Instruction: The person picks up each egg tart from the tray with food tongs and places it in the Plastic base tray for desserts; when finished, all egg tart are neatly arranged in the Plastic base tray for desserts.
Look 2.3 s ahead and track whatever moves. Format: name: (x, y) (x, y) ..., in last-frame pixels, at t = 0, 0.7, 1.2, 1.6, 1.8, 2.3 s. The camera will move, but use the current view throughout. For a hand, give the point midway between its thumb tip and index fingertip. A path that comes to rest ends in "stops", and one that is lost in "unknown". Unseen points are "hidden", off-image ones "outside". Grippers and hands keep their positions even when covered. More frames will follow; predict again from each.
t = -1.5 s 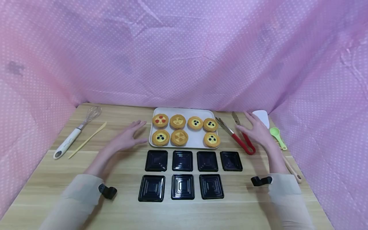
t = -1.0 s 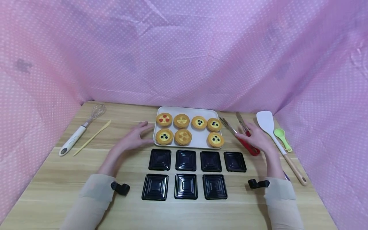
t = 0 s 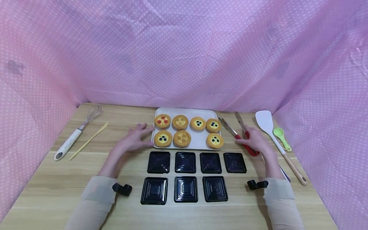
red-handled metal tongs: (241, 135) (241, 134) (247, 131) (248, 123) (247, 120) (239, 117)
right hand: (240, 139) (241, 139) (249, 131) (254, 124) (253, 121) (244, 123)

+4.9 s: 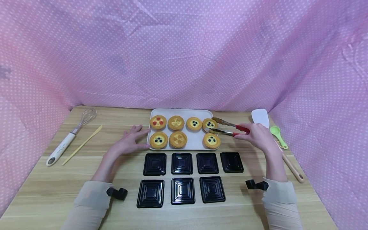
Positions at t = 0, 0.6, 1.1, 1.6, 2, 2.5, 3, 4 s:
red-handled metal tongs: (228, 128) (228, 128) (228, 128) (228, 128) (228, 128) (228, 128) (228, 128) (218, 126)
egg tart with three blueberries: (209, 125) (209, 125) (209, 125) (209, 125) (209, 125) (209, 125) (210, 125) (197, 122)
right hand: (236, 133) (236, 133) (236, 133) (237, 133) (236, 133) (236, 133) (236, 133) (226, 133)

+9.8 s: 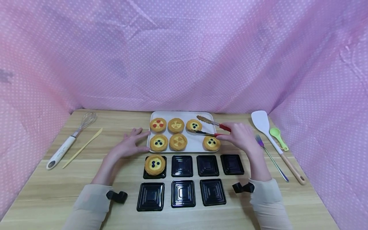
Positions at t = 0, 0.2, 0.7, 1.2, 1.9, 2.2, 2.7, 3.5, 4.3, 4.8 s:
red-handled metal tongs: (212, 128) (211, 129) (210, 129) (211, 129) (211, 129) (211, 129) (216, 130) (212, 150) (207, 159) (207, 159)
egg tart with three blueberries: (194, 126) (194, 126) (194, 126) (194, 126) (194, 126) (194, 126) (195, 126) (186, 151) (183, 162) (183, 163)
right hand: (218, 134) (217, 134) (218, 134) (218, 134) (218, 134) (219, 133) (223, 136) (220, 152) (215, 160) (215, 160)

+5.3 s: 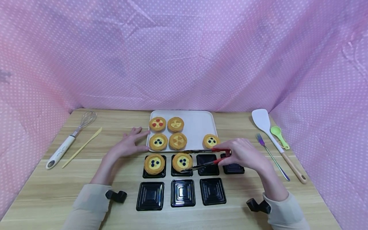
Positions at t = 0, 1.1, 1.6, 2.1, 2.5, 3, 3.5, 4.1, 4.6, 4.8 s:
red-handled metal tongs: (207, 158) (207, 158) (207, 158) (207, 158) (208, 158) (228, 141) (234, 141) stops
right hand: (214, 159) (214, 160) (214, 160) (214, 160) (216, 159) (235, 146) (243, 144) stops

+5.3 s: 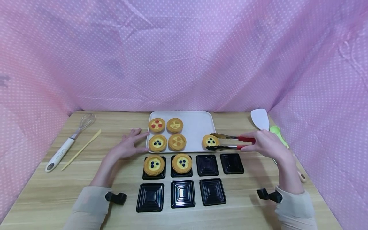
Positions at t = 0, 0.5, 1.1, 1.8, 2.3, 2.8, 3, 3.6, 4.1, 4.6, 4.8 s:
red-handled metal tongs: (231, 142) (231, 142) (232, 146) (232, 157) (232, 158) (232, 157) (232, 157) (232, 157) (237, 148) (223, 124) (211, 120)
egg tart with three blueberries: (210, 142) (210, 142) (209, 146) (208, 161) stops
right hand: (240, 145) (240, 145) (240, 150) (241, 160) (242, 161) (241, 161) (241, 161) (241, 160) (245, 152) (230, 131) (218, 127)

